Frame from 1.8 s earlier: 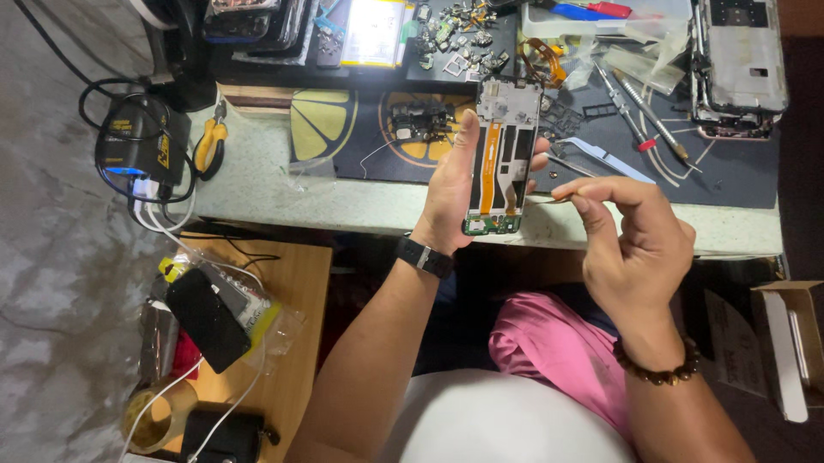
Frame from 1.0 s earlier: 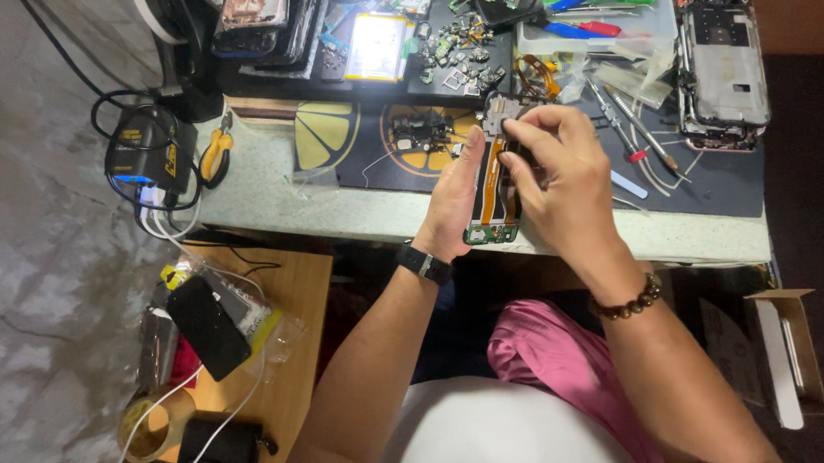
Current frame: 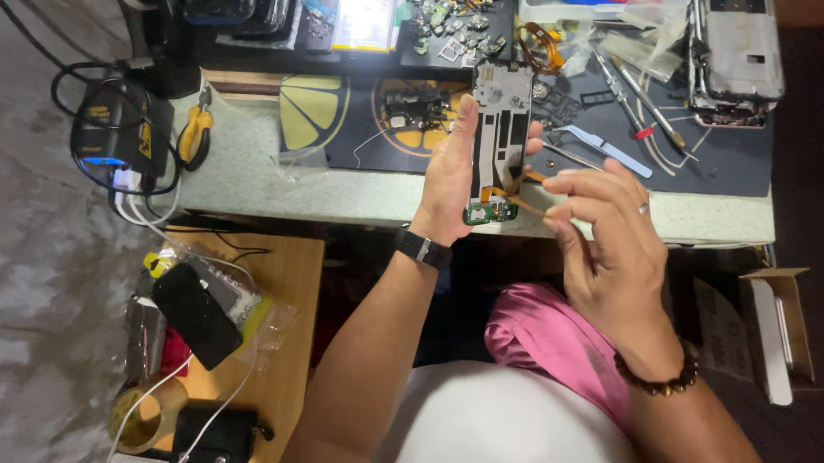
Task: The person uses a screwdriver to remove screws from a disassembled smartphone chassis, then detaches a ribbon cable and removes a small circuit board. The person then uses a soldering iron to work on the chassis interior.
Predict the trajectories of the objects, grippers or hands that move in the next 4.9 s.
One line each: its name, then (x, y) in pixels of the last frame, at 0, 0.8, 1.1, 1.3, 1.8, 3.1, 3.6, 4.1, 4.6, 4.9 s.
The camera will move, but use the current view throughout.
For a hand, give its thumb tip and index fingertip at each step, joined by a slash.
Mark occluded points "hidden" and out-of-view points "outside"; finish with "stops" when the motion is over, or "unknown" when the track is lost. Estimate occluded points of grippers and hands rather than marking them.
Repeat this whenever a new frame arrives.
silver and black smartphone chassis: (498, 143) (500, 146) (498, 147) (461, 144) (448, 178) (463, 193) stops
green circuit board with orange ribbon cables: (491, 212) (492, 216) (490, 217) (475, 205) (502, 203) (518, 203) stops
left hand: (464, 105)/(523, 110) (456, 105)/(523, 111) (450, 107)/(520, 105) (413, 116)/(466, 95) (449, 208)/(404, 104) (485, 216)/(480, 207) (488, 224)/(488, 216) (489, 217)/(489, 208) stops
right hand: (553, 213)/(561, 210) (581, 217)/(589, 211) (590, 201)/(594, 194) (593, 173)/(597, 166) (604, 144)/(606, 136) (540, 180)/(533, 159) (522, 240)/(534, 219) (522, 238)/(526, 215) (522, 240)/(524, 214) (520, 246)/(518, 215)

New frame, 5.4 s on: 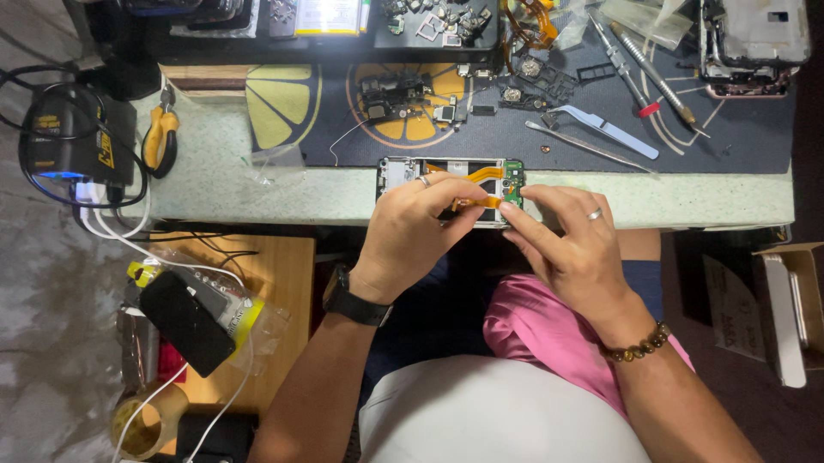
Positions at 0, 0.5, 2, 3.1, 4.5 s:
silver and black smartphone chassis: (451, 183) (451, 183) (464, 197) stops
left hand: (480, 209)/(479, 194) (480, 209)/(477, 193) (488, 234)/(493, 164) (486, 227)/(494, 162) (489, 228)/(485, 155)
right hand: (508, 239)/(504, 206) (507, 240)/(505, 207) (542, 203)/(533, 199) (527, 195)/(530, 198) (529, 197)/(540, 185)

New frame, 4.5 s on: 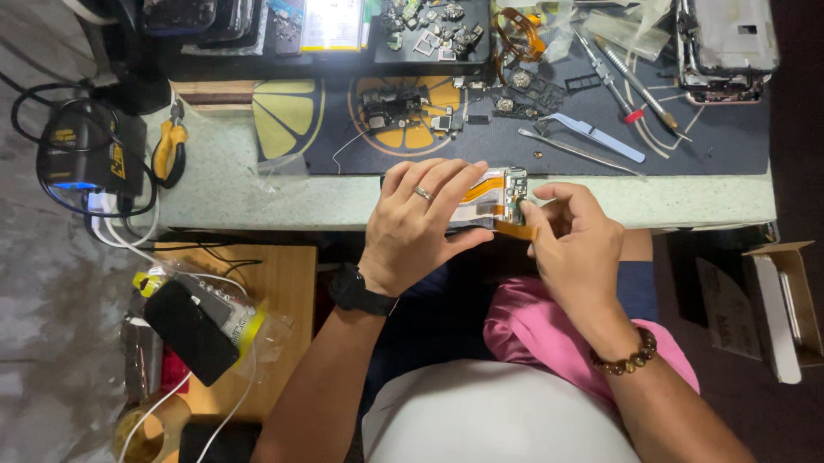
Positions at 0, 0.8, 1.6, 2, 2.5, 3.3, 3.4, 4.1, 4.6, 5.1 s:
silver and black smartphone chassis: (466, 203) (472, 192) (457, 193) (461, 193) (459, 175) (449, 180) stops
green circuit board with orange ribbon cables: (515, 197) (501, 181) stops
light blue tweezers: (597, 136) (580, 128) hidden hidden (531, 188) (511, 196) (510, 197) (492, 200) stops
left hand: (487, 234)/(481, 164) (487, 226)/(484, 151) (481, 222)/(472, 148) (480, 221)/(480, 154) (483, 215)/(478, 199) (477, 212)/(473, 207) (477, 213)/(473, 205) (473, 210)/(473, 202) (471, 207)/(473, 198) (469, 211)/(470, 196)
right hand: (525, 204)/(535, 193) (585, 145)/(596, 132) (581, 257)/(587, 239) (587, 292)/(589, 269) (550, 206)/(544, 192) (537, 235)/(522, 202) (532, 236)/(518, 206) (497, 238)/(489, 207) (488, 238)/(484, 210) (489, 238)/(489, 205)

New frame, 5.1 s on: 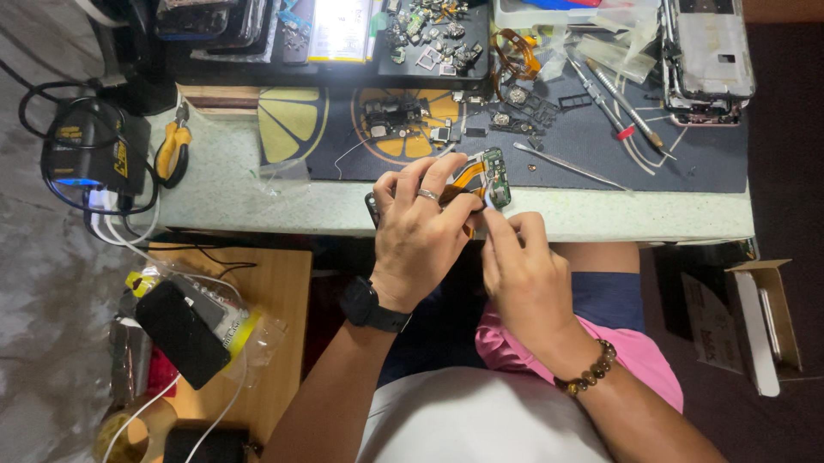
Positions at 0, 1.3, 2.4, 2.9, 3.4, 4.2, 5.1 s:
green circuit board with orange ribbon cables: (497, 177) (497, 177) (508, 186) (526, 174) (524, 178) (577, 149) outside
light blue tweezers: (491, 202) (594, 157) (627, 180) stops
left hand: (470, 215)/(471, 200) (485, 226)/(476, 212) (479, 220)/(478, 189) (484, 230)/(461, 120) (487, 224)/(434, 109) (445, 171)/(394, 105) (404, 153)/(397, 141)
right hand: (488, 242)/(489, 210) (604, 175)/(601, 157) (521, 179)/(522, 162) (547, 154)/(549, 147) (548, 151)/(547, 144) (622, 131)/(633, 123) outside

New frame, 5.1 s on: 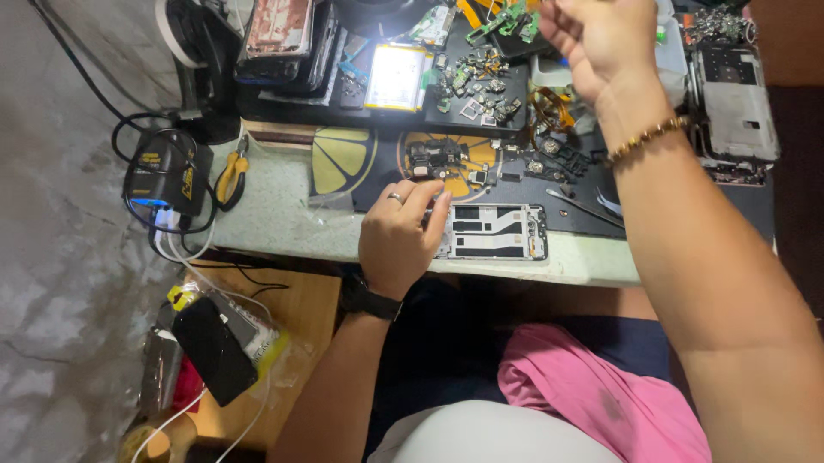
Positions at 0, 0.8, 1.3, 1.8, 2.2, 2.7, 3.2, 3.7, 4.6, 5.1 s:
silver and black smartphone chassis: (482, 231) (482, 231) (487, 233) (491, 234) (504, 236) (511, 233) (510, 234) (508, 235) (519, 230) (526, 226)
green circuit board with orange ribbon cables: (507, 22) (525, 30) hidden hidden hidden hidden hidden hidden hidden hidden
light blue tweezers: (608, 202) (608, 202) (608, 202) (608, 202) (608, 202) (608, 202) (641, 216) (658, 215) (596, 270) (593, 276)
left hand: (445, 195)/(440, 184) (452, 191)/(448, 184) (444, 189)/(439, 183) (425, 183)/(422, 177) (484, 240)/(462, 190) (494, 270)/(485, 185) (497, 269)/(486, 179) (495, 272)/(484, 179) (496, 258)/(474, 170) (480, 220)/(475, 187)
right hand: outside (563, 17)/(562, 24) (514, 260)/(536, 198) (518, 264)/(544, 192) (524, 270)/(574, 196) (548, 286)/(613, 207) (644, 225)/(647, 218) (665, 232)/(649, 205) (534, 280)/(577, 231) (530, 278)/(582, 230)

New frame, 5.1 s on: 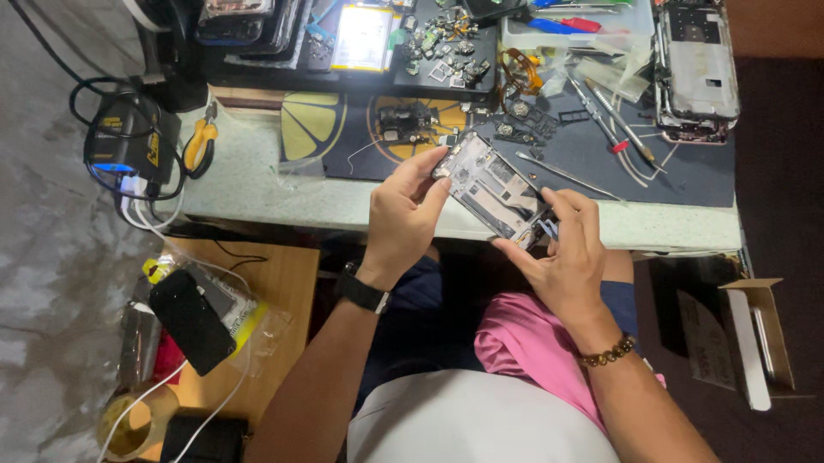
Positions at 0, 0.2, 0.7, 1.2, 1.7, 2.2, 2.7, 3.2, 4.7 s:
silver and black smartphone chassis: (496, 189) (499, 189) (503, 189) (464, 180) (479, 199) (478, 198) (475, 198) stops
light blue tweezers: (548, 228) (553, 228) (555, 225) (631, 156) (632, 178) stops
silver metal precision knife: (623, 127) (623, 127) (623, 127) (623, 127) (647, 138) (646, 133) (664, 176) (610, 192) (589, 197)
left hand: (449, 183)/(444, 150) (464, 187)/(459, 143) (480, 191)/(467, 134) (466, 162)/(468, 126) (488, 190)/(494, 165) (491, 229)/(494, 181) (485, 228)/(493, 190) stops
right hand: (499, 241)/(548, 191) (499, 241)/(552, 193) (498, 240)/(547, 194) (632, 175)/(632, 153) (674, 158)/(674, 151) (655, 154)/(659, 137) (621, 173)/(632, 164) (559, 183)/(570, 180) (538, 194)/(541, 186)

